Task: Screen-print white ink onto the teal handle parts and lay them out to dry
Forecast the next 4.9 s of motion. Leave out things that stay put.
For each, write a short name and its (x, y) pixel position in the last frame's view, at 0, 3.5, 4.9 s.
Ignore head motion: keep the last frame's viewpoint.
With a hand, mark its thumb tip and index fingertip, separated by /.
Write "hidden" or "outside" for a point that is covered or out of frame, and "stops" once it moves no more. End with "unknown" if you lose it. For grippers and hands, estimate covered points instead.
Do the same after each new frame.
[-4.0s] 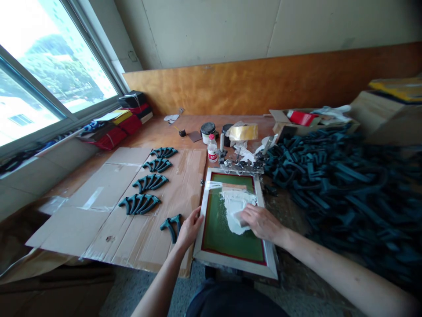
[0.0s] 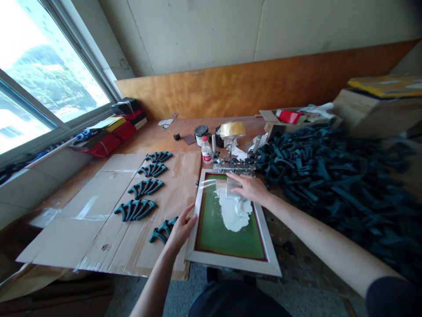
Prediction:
green mesh printing screen with yellow-edged frame: (231, 218) (232, 220) (239, 172)
left hand: (196, 213)/(195, 205) (195, 216)/(194, 207) (178, 165)/(190, 168)
right hand: (234, 189)/(229, 175) (257, 182)/(258, 172) unknown

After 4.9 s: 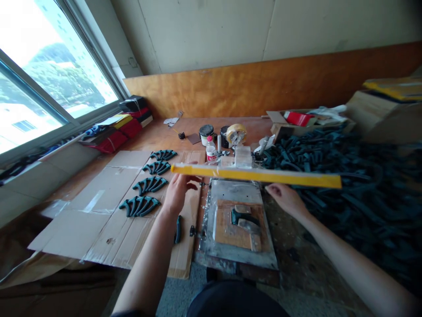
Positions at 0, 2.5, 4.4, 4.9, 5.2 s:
green mesh printing screen with yellow-edged frame: (245, 174) (243, 208) (243, 156) stops
teal handle part: hidden hidden (240, 211) (148, 254) (145, 267)
left hand: (184, 165)/(195, 168) (187, 187)/(198, 191) (217, 196)/(221, 203) (160, 238)/(166, 246) (146, 256)/(156, 259)

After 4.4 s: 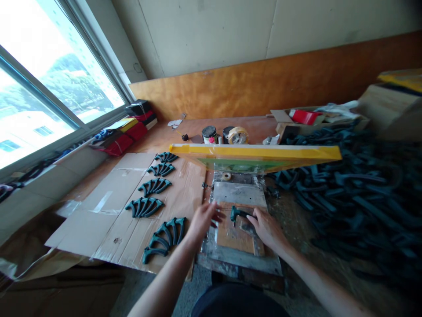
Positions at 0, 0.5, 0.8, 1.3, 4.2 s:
teal handle part: (241, 214) (151, 255) (149, 268) (150, 257) (156, 238)
left hand: (216, 199)/(221, 206) (162, 240)/(168, 248) (149, 257)/(159, 260) (150, 250)/(156, 264) (168, 237)/(174, 236)
right hand: (248, 216)/(252, 221) (242, 237)/(239, 227) (248, 240)/(244, 231) (250, 241)/(244, 235) (251, 226)/(247, 230)

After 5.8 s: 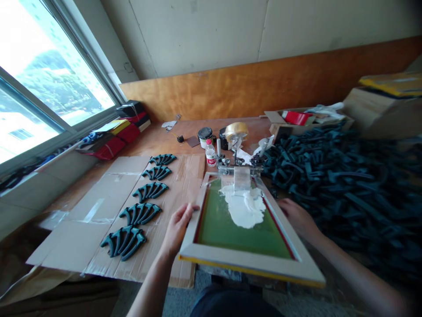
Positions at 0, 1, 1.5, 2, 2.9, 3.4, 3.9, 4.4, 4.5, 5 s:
green mesh printing screen with yellow-edged frame: (242, 218) (236, 225) (236, 227) (252, 162) (247, 162) stops
small ink squeegee: (242, 179) (251, 222) (239, 197) (238, 175) (237, 149) stops
teal handle part: hidden hidden hidden (246, 220) (200, 232) (175, 237) stops
teal handle part: hidden hidden hidden hidden hidden (307, 198) (246, 222) stops
left hand: (192, 204)/(198, 204) (203, 224)/(203, 217) (203, 222)/(201, 214) (184, 164)/(196, 167) unknown

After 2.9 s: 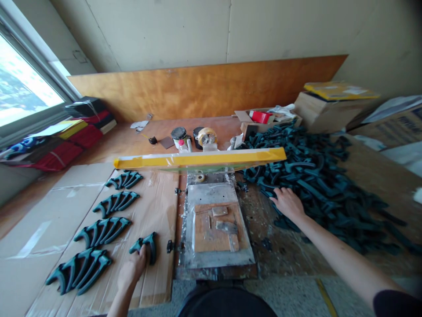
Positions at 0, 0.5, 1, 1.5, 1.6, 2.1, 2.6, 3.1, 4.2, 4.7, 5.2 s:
green mesh printing screen with yellow-edged frame: (204, 164) (204, 164) (204, 164) (209, 164) (209, 163) (209, 163) (210, 162) (210, 162) (211, 161) (207, 163) (212, 219)
teal handle part: (172, 240) (145, 252) stops
teal handle part: hidden (271, 189) (220, 221) (218, 224) (218, 224) (218, 224) (218, 224) (218, 224) (218, 224) (218, 224) hidden
right hand: (276, 197)/(277, 194) (272, 193)/(270, 189) (223, 221)/(217, 221) (215, 193)/(217, 195) (212, 183)/(215, 186) (211, 174)/(214, 180) (211, 172)/(214, 179) (211, 172)/(213, 179) (213, 176)/(216, 184) (258, 196)/(253, 200) (263, 190)/(260, 187)

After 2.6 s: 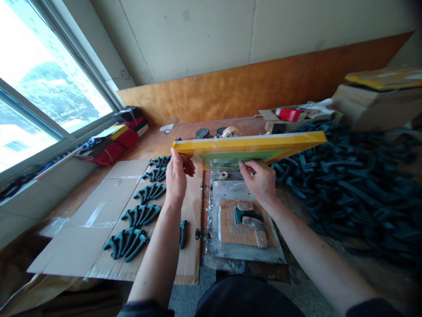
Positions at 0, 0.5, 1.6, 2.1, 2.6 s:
green mesh printing screen with yellow-edged frame: (242, 152) (242, 152) (242, 152) (238, 154) (241, 209)
left hand: (173, 150)/(192, 165) (173, 149)/(192, 166) (172, 149)/(193, 164) (175, 153)/(191, 165) (192, 207)/(196, 209)
right hand: (241, 163)/(243, 170) (241, 163)/(243, 170) (244, 167)/(246, 174) (288, 194)/(282, 198) (294, 188)/(290, 185)

